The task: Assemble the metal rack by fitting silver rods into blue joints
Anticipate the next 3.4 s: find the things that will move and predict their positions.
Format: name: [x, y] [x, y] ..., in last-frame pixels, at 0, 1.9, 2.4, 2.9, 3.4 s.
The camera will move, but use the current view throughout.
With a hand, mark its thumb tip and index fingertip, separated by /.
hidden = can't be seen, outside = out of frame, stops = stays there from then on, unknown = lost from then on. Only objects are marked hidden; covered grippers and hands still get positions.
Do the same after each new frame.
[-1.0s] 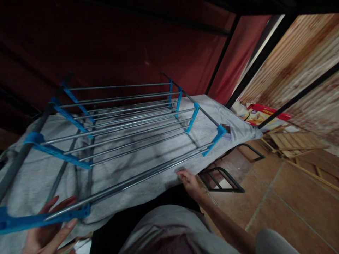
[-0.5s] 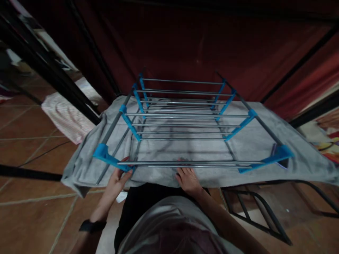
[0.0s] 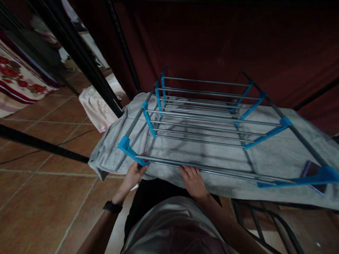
left hand: [148, 166]/[147, 158] [146, 167]/[144, 166] [147, 168]/[147, 166] stops
right hand: [186, 178]/[178, 170] [183, 174]/[175, 169] [180, 174]/[175, 171] [153, 169]/[148, 165] [152, 171]/[144, 164]

